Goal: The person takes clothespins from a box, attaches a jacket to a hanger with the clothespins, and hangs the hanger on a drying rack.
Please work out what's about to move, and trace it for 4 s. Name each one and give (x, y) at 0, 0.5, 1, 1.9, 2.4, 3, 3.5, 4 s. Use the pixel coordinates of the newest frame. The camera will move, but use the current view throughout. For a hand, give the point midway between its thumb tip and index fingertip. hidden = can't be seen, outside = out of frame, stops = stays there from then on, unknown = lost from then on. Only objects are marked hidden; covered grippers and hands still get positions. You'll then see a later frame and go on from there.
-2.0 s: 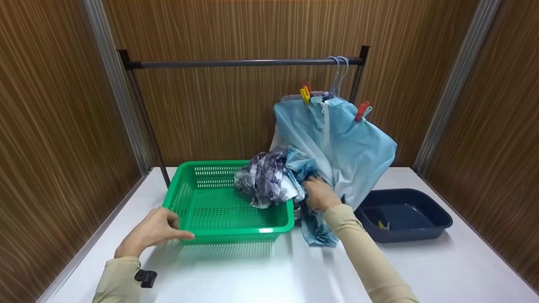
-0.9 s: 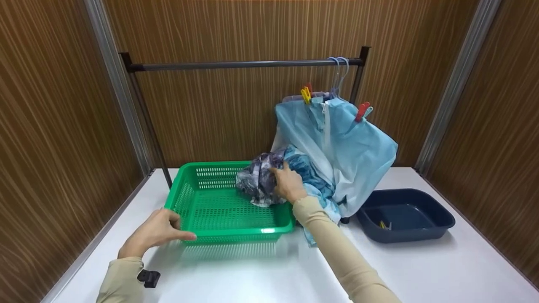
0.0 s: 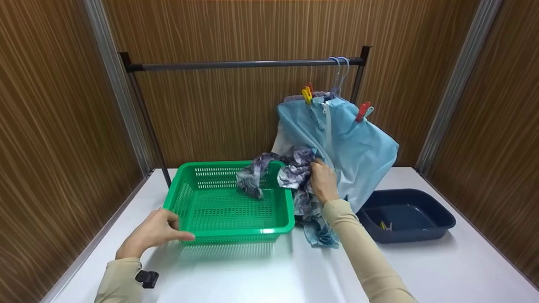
purple patterned jacket: (293, 173) (271, 177) (259, 177) (258, 173) (261, 174) (288, 166) (297, 183) (299, 210)
right hand: (316, 169) (302, 188) (293, 186) (261, 182) (265, 178) (302, 156) (313, 180) unknown

